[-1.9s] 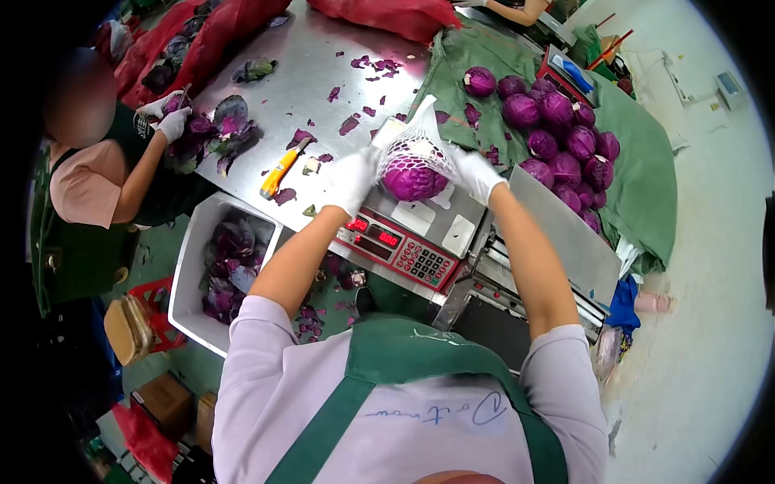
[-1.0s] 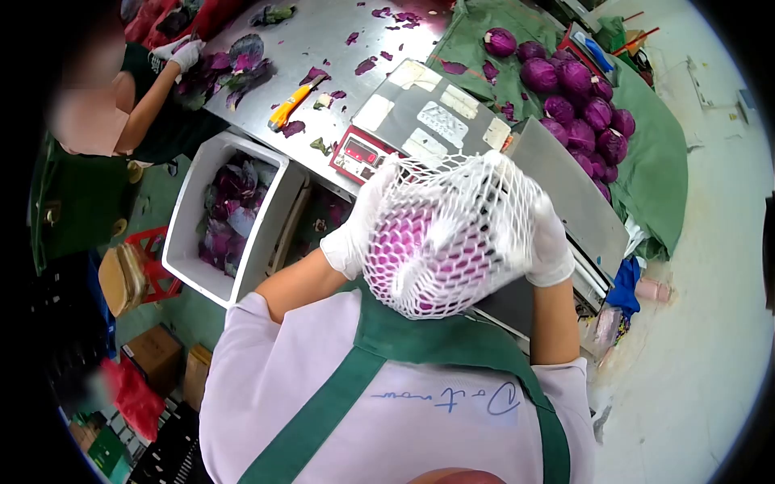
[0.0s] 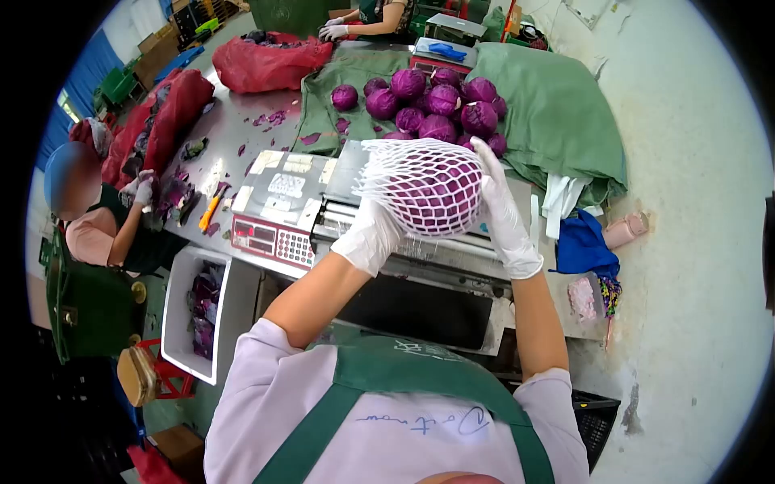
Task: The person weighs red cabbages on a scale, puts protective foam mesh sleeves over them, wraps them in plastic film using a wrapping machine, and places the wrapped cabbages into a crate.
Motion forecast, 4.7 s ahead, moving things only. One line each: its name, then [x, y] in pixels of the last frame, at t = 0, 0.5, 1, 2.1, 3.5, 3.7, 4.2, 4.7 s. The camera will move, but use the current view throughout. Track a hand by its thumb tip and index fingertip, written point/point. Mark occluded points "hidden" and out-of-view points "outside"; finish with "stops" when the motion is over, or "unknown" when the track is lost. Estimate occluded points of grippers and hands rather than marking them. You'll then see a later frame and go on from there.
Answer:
red cabbage: [436, 189] [427, 163] [441, 175] [441, 175] [433, 244] [421, 303] [423, 307] [417, 354]
white foam mesh sleeve: [426, 188] [424, 166] [441, 179] [441, 179] [433, 242] [421, 302] [423, 306] [418, 354]
clear plastic film piece: hidden hidden hidden hidden [424, 239] [414, 288] [414, 309] [410, 355]
left hand: [377, 143]/[425, 144] [410, 139]/[422, 136] [403, 174]/[410, 158] [365, 193]/[378, 170] [422, 202]/[436, 240] [411, 261]/[423, 302] [342, 300]/[350, 309] [349, 330]/[355, 336]
right hand: [494, 170]/[472, 142] [473, 165]/[462, 161] [497, 192]/[493, 186] [498, 234]/[489, 205] [458, 253]/[450, 237] [449, 300]/[436, 295] [465, 325]/[463, 334] [477, 356]/[468, 365]

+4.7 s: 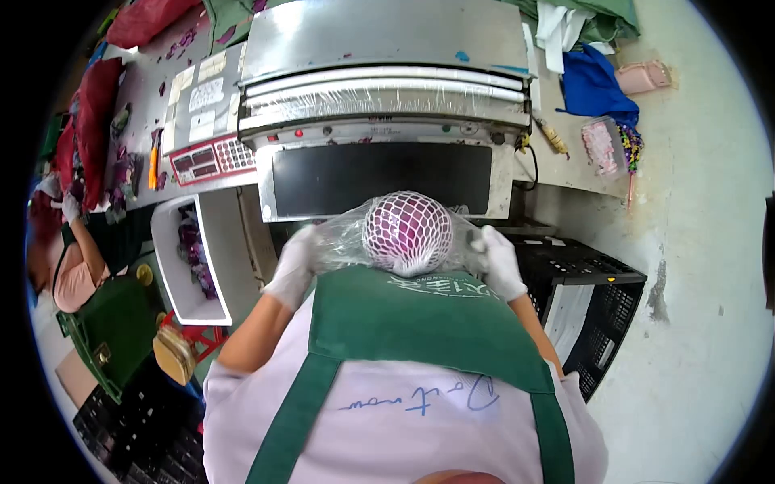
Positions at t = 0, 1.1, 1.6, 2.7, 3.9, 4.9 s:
red cabbage: [408, 232] [321, 325] [464, 340] [593, 298] hidden hidden
white foam mesh sleeve: [408, 232] [320, 323] [467, 340] [593, 298] hidden hidden
clear plastic film piece: [400, 236] [322, 320] [464, 336] [593, 298] hidden hidden
red cabbage: outside outside outside outside [186, 56] [197, 82]
white foam mesh sleeve: hidden hidden hidden hidden [557, 42] [574, 62]
left hand: [319, 226]/[329, 230] [272, 267]/[319, 264] [505, 290]/[512, 282] [215, 58]/[228, 48] [195, 40]/[198, 16] [184, 66]/[179, 56]
right hand: [483, 223]/[474, 234] [321, 249]/[309, 255] [516, 330]/[500, 301] [576, 203]/[587, 194] [571, 58]/[568, 53] [556, 8]/[559, 9]

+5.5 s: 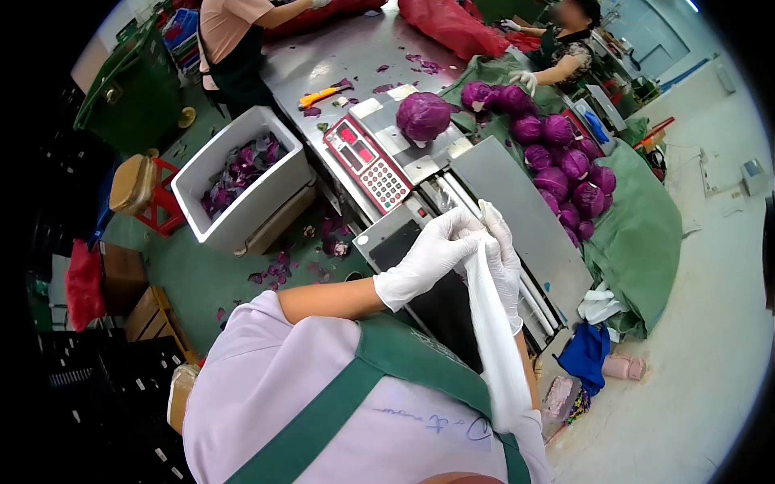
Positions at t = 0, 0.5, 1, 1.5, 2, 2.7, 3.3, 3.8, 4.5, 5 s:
red cabbage: [423, 117] [423, 117] [423, 117] [433, 133] [378, 156] [443, 304] [544, 237] [544, 247] [547, 239] [547, 239]
white foam mesh sleeve: [494, 327] [373, 254] [420, 185] [437, 113] [379, 148] [447, 290] [546, 237] [545, 246] [545, 235] [545, 235]
clear plastic film piece: hidden hidden hidden hidden hidden hidden hidden hidden [504, 268] [572, 225]
left hand: [483, 235]/[478, 234] [431, 178]/[443, 173] [398, 161]/[403, 168] [402, 106]/[394, 108] [359, 110]/[382, 128] [431, 202]/[457, 217] [571, 202]/[572, 207] [554, 206]/[550, 222] [465, 207]/[485, 219] [546, 197]/[566, 170]
right hand: [492, 237]/[488, 211] [442, 180]/[449, 161] [457, 145]/[450, 140] [462, 123]/[462, 132] [437, 100]/[433, 104] [493, 276]/[473, 263] [585, 218]/[582, 211] [582, 241]/[568, 228] [542, 318]/[540, 304] [613, 280]/[621, 267]

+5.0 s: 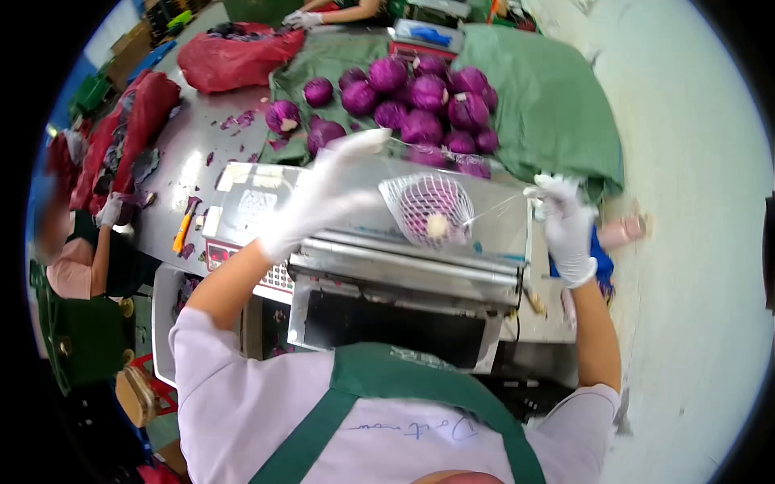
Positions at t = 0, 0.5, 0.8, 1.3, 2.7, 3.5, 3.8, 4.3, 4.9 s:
red cabbage: [435, 212] [423, 263] [410, 339] [412, 345] [353, 411] [544, 466] [552, 443] [544, 466] hidden
white foam mesh sleeve: [429, 211] [418, 264] [403, 340] [405, 346] [354, 409] [544, 465] [552, 443] [544, 466] hidden
clear plastic film piece: [436, 200] [413, 256] [394, 324] [400, 343] [357, 406] [544, 465] [552, 443] [544, 466] hidden
left hand: [377, 206]/[380, 153] [419, 237]/[427, 243] [399, 311]/[423, 345] [334, 346]/[336, 351] [356, 360]/[379, 387] [532, 459]/[537, 445] [509, 411]/[507, 401] [361, 349]/[372, 326] [281, 102]/[252, 105]
right hand: [535, 205]/[534, 187] [444, 293]/[441, 241] [442, 341]/[426, 321] [459, 365]/[452, 365] [399, 352]/[401, 355] [559, 475]/[557, 461] [565, 450]/[560, 441] [553, 388]/[564, 377] [508, 347]/[505, 345]

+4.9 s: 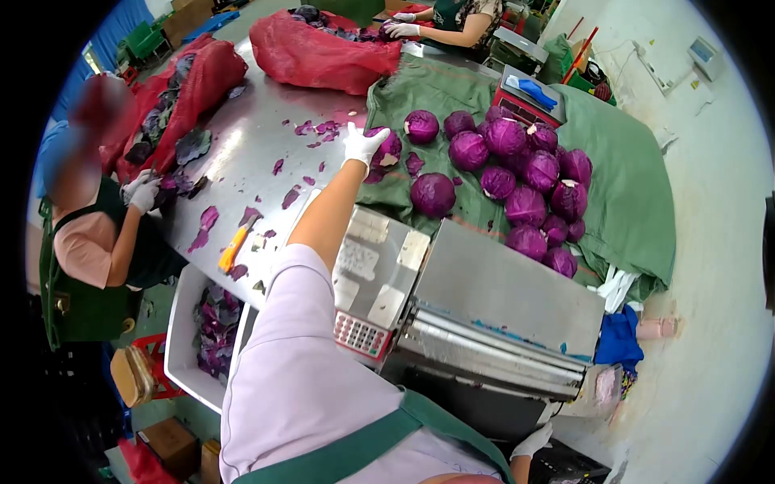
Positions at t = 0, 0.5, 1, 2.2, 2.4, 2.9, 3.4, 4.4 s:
red cabbage: [383, 148] [370, 153] [352, 271] [347, 264] [347, 264] [347, 264] [347, 264] [434, 454]
white foam mesh sleeve: hidden hidden hidden [606, 399] [564, 452] [491, 474] [364, 308] [432, 451]
left hand: [389, 133]/[348, 123] [374, 150]/[344, 134] [367, 298]/[332, 264] [511, 401]/[514, 373] [557, 414]/[557, 389] [455, 419]/[454, 414] [324, 313]/[347, 305] [371, 411]/[407, 411]
right hand: [551, 422]/[546, 418] [547, 423]/[543, 417] [554, 418]/[548, 414] [616, 375]/[617, 370] [564, 431]/[559, 427] [482, 414]/[478, 409] [372, 260]/[391, 243] [467, 418]/[460, 394]

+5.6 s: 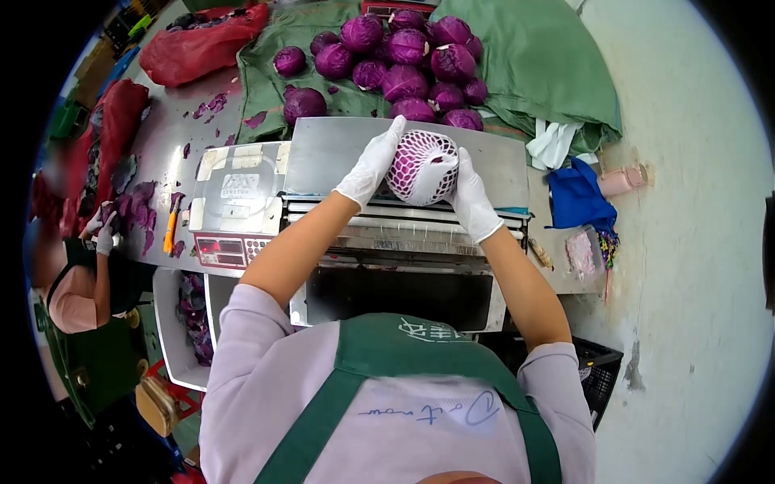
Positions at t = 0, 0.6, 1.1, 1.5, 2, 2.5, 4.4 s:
red cabbage: [423, 167] [420, 167] [420, 167] [422, 232] [418, 310] [426, 337] [548, 427]
white foam mesh sleeve: [424, 167] [420, 167] [420, 167] [422, 229] [418, 310] [426, 337] [548, 427]
clear plastic film piece: hidden [411, 237] [420, 155] [418, 227] [409, 304] [417, 343] [548, 428]
left hand: [399, 118]/[408, 136] [333, 229]/[358, 215] [375, 178]/[370, 106] [415, 205]/[418, 213] [376, 327]/[376, 323] [331, 327]/[340, 334] [469, 367]/[474, 346]
right hand: [461, 146]/[440, 148] [480, 238]/[473, 233] [496, 151]/[477, 121] [447, 268]/[444, 205] [463, 310]/[438, 314] [496, 329]/[490, 342] [565, 427]/[573, 433]

